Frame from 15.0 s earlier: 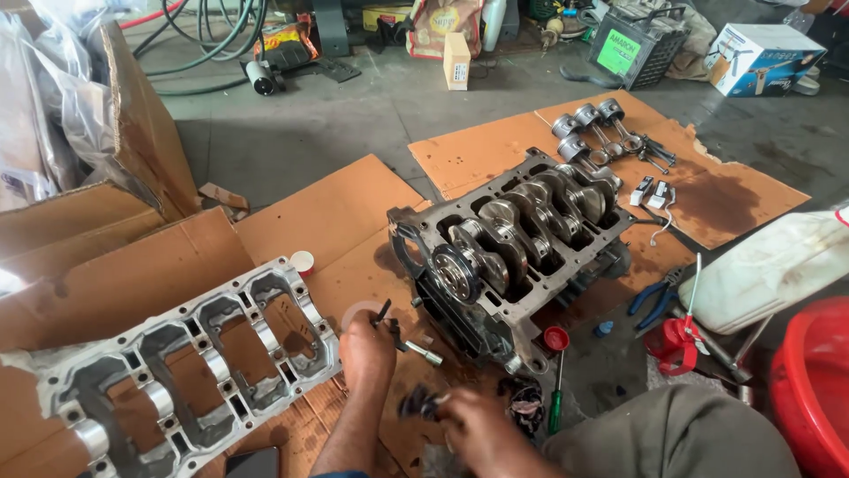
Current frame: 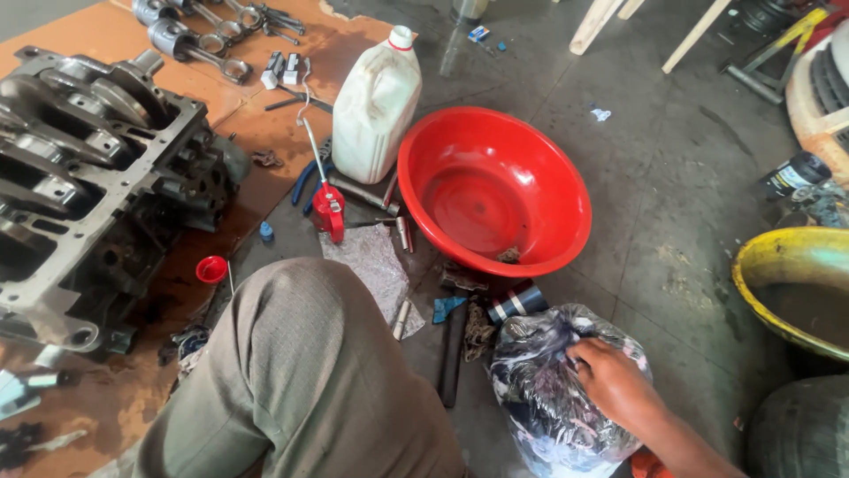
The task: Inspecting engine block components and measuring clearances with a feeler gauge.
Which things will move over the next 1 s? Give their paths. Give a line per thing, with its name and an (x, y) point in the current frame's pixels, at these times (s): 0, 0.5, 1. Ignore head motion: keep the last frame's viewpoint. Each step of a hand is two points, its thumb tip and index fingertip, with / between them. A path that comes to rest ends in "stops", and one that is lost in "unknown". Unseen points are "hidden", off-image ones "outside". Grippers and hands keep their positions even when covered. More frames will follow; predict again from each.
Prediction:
right hand: (575, 362)/(576, 352) (616, 335)/(622, 332) (604, 313)/(593, 320)

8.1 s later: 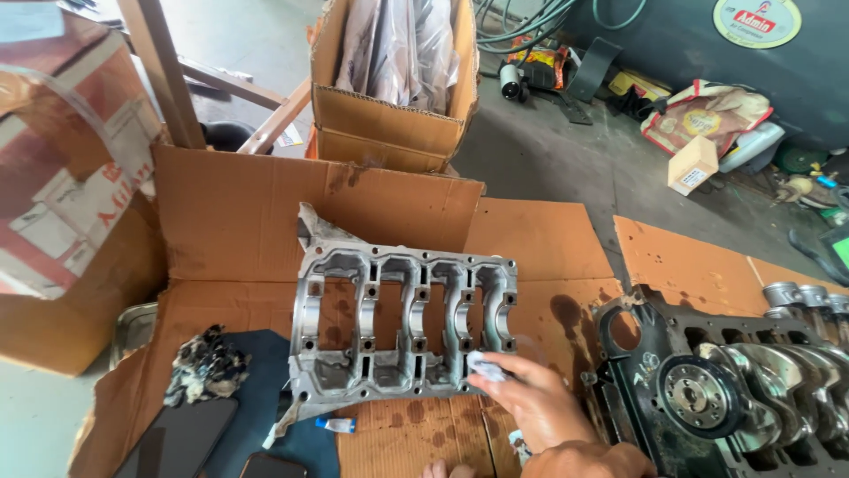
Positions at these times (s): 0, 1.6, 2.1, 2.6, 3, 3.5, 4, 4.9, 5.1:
small white cloth: hidden (365, 306) (381, 304) (403, 302) (425, 300) hidden hidden hidden (532, 345)
right hand: (499, 375)/(486, 353) (371, 306)/(382, 303) (361, 297)/(373, 297) (319, 301)/(317, 299) (422, 317)/(409, 294) (305, 315)/(355, 216) (337, 294)/(334, 286) (478, 375)/(471, 322) (519, 355)/(517, 326)

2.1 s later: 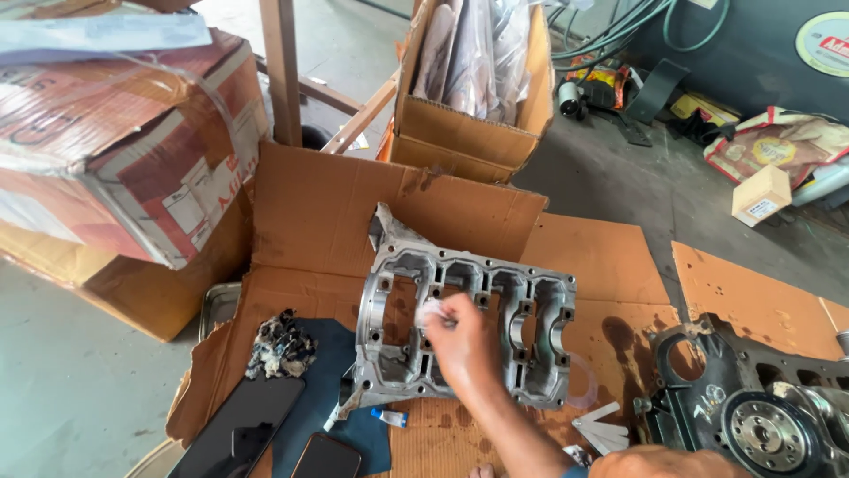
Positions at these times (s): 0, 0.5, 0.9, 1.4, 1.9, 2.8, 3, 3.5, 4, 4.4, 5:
small white cloth: (452, 327) (480, 329) (509, 330) hidden hidden hidden (605, 382) (541, 392) (643, 444) (638, 436) (638, 443)
right hand: (425, 316)/(436, 317) (386, 317)/(383, 314) (504, 346)/(488, 322) (372, 329)/(428, 237) (404, 311)/(401, 303) (556, 410)/(548, 355) (589, 391)/(588, 361) (577, 451)/(574, 391) (446, 382)/(439, 324) (448, 353)/(433, 339) (469, 295)/(521, 250)

